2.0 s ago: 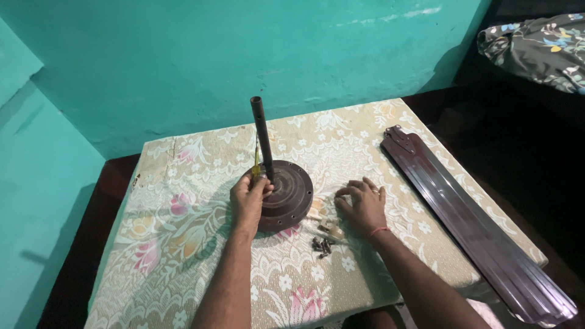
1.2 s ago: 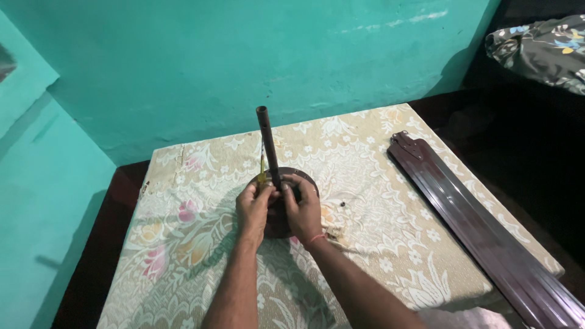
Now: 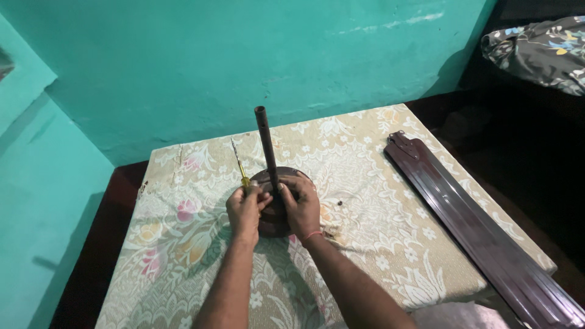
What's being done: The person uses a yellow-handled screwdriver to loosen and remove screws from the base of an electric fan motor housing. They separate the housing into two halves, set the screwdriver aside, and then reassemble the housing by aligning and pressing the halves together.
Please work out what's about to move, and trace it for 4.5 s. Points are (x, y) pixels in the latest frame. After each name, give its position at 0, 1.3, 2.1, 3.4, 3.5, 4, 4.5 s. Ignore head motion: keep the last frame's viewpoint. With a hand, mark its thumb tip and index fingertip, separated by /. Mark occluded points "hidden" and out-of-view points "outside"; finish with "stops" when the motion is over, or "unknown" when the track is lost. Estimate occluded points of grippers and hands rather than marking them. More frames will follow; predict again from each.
yellow-handled screwdriver: (242, 173) (248, 175) (235, 185) (257, 195) (270, 198) (351, 189) (345, 193)
long dark bolt: hidden (336, 192) hidden (345, 201) stops
left hand: (255, 184)/(259, 189) (256, 184)/(261, 189) (243, 193)/(248, 199) (246, 181)/(260, 189) (242, 184)/(255, 191) (249, 187)/(259, 201) (253, 186)/(260, 201)
right hand: (281, 187)/(281, 181) (344, 194)/(348, 194) (343, 205)/(350, 201) (282, 211)/(276, 202) (294, 213)/(289, 204) (366, 203)/(362, 194) (358, 208)/(359, 200)

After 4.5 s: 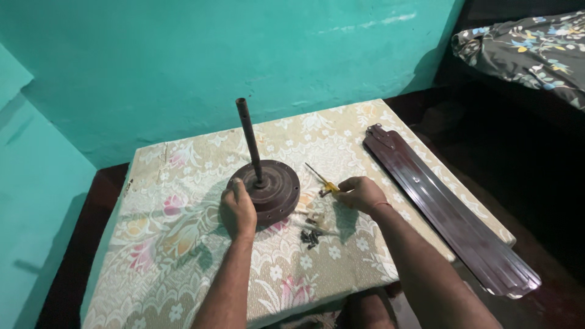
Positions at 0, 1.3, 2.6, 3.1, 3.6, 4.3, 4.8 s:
left hand: (238, 179)/(245, 193) (266, 171)/(261, 172) (266, 166)/(260, 174) (267, 169)/(261, 176) (269, 165)/(260, 172) (268, 170)/(261, 176) (266, 170)/(259, 176)
right hand: (339, 197)/(340, 190) (280, 226)/(309, 164) (282, 223)/(297, 168) stops

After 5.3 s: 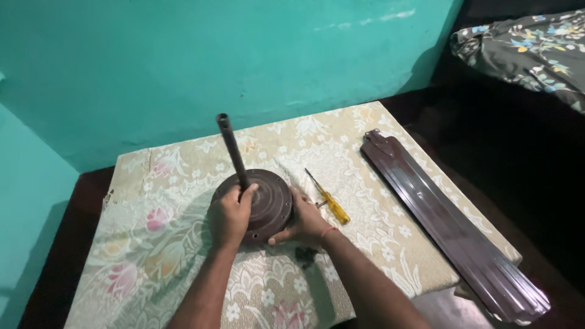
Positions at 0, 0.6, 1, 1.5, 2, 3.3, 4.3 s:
fan motor housing half with rod: (251, 201) (250, 198) (237, 192) (171, 223) (167, 221) (171, 188) (172, 178)
left hand: (255, 185)/(249, 191) (255, 176)/(245, 183) (231, 169)/(225, 175) (163, 197)/(156, 210) (167, 191)/(154, 205) (180, 149)/(175, 164) (159, 146)/(144, 138)
right hand: (273, 241)/(289, 179) (274, 246)/(283, 190) (272, 243)/(288, 183) stops

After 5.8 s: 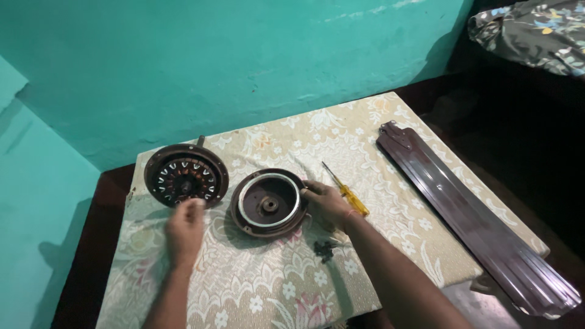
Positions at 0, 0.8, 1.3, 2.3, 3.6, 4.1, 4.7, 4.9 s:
left hand: (201, 204)/(198, 202) (266, 200)/(262, 177) (276, 201)/(261, 170) (239, 223)/(229, 209) (234, 227)/(228, 211) (265, 214)/(248, 196) (258, 196)/(265, 204) (270, 204)/(275, 217)
right hand: (302, 191)/(300, 184) (269, 194)/(265, 171) (262, 192)/(268, 170) (246, 206)/(256, 179) (247, 237)/(260, 229) (281, 198)/(283, 175) (284, 198)/(293, 174) (283, 199)/(292, 176)

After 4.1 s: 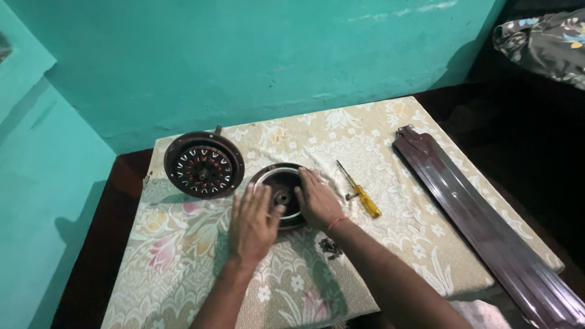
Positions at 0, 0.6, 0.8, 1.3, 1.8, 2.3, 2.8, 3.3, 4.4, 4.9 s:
fan motor housing half with rod: (204, 164) (204, 164) (204, 164) (204, 164) (206, 165) (209, 171) (210, 187) (213, 206) (216, 217) (218, 214)
left hand: (280, 205)/(264, 186) (274, 186)/(279, 195) (286, 196)/(288, 209) (220, 160)/(179, 136) (207, 171)/(184, 128) (207, 179)/(193, 142) (207, 203)/(191, 167) (208, 232)/(200, 203) (201, 254)/(204, 218) (190, 242)/(195, 241)
right hand: (295, 191)/(299, 168) (298, 190)/(308, 168) (297, 192)/(307, 170) (296, 196)/(298, 178) (295, 198)/(295, 182) (292, 196)/(294, 173) (230, 201)/(235, 173) (240, 217)/(239, 186) (237, 211)/(229, 215) (241, 213)/(231, 214)

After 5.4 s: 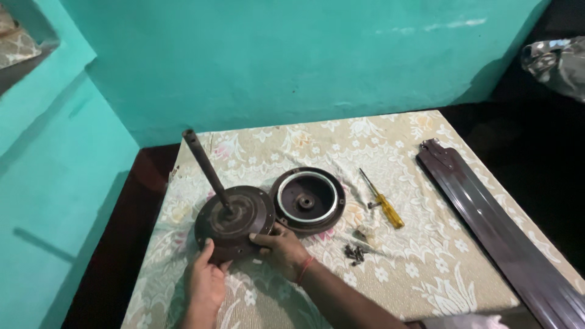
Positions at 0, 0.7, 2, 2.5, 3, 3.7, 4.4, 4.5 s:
fan motor housing half with rod: (235, 221) (278, 201) (301, 192) (301, 195) (300, 192) (313, 192) stops
left hand: (209, 242)/(216, 236) (244, 208)/(251, 204) (269, 188)/(270, 186) (267, 188)/(266, 193) (266, 186)/(263, 191) (311, 158)/(306, 154) (308, 166)/(305, 161) (305, 166)/(303, 160)
right hand: (254, 234)/(253, 223) (320, 189)/(311, 190) (338, 185)/(333, 188) (338, 184)/(339, 189) (350, 197)/(345, 186) (336, 221)/(343, 183) stops

